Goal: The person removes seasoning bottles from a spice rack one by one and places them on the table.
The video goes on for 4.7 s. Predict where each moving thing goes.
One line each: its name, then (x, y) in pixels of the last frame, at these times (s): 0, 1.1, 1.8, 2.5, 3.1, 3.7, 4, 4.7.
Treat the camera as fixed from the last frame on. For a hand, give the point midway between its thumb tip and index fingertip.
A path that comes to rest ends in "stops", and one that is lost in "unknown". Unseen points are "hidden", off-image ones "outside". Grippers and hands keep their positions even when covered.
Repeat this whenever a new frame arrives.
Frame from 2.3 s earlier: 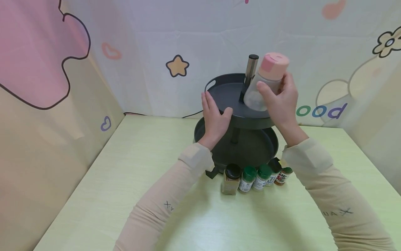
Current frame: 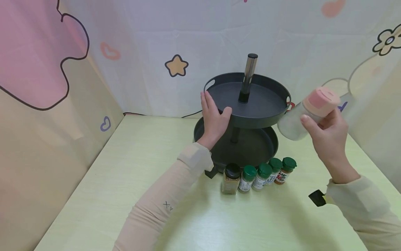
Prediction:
clear seasoning bottle with pink cap: (308, 114) (315, 129) (313, 139) (312, 149) (308, 158) (303, 164) (302, 165) (301, 167)
right hand: (301, 110) (309, 120) (308, 135) (307, 144) (302, 153) (298, 157) stops

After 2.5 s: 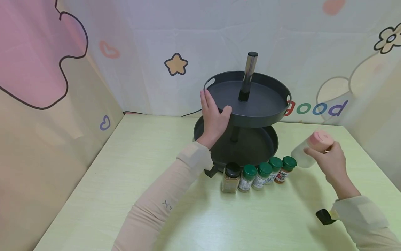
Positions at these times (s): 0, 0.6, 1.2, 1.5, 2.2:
clear seasoning bottle with pink cap: (312, 149) (308, 157) (303, 163) (302, 164) (301, 166)
right hand: (307, 144) (302, 152) (298, 156) stops

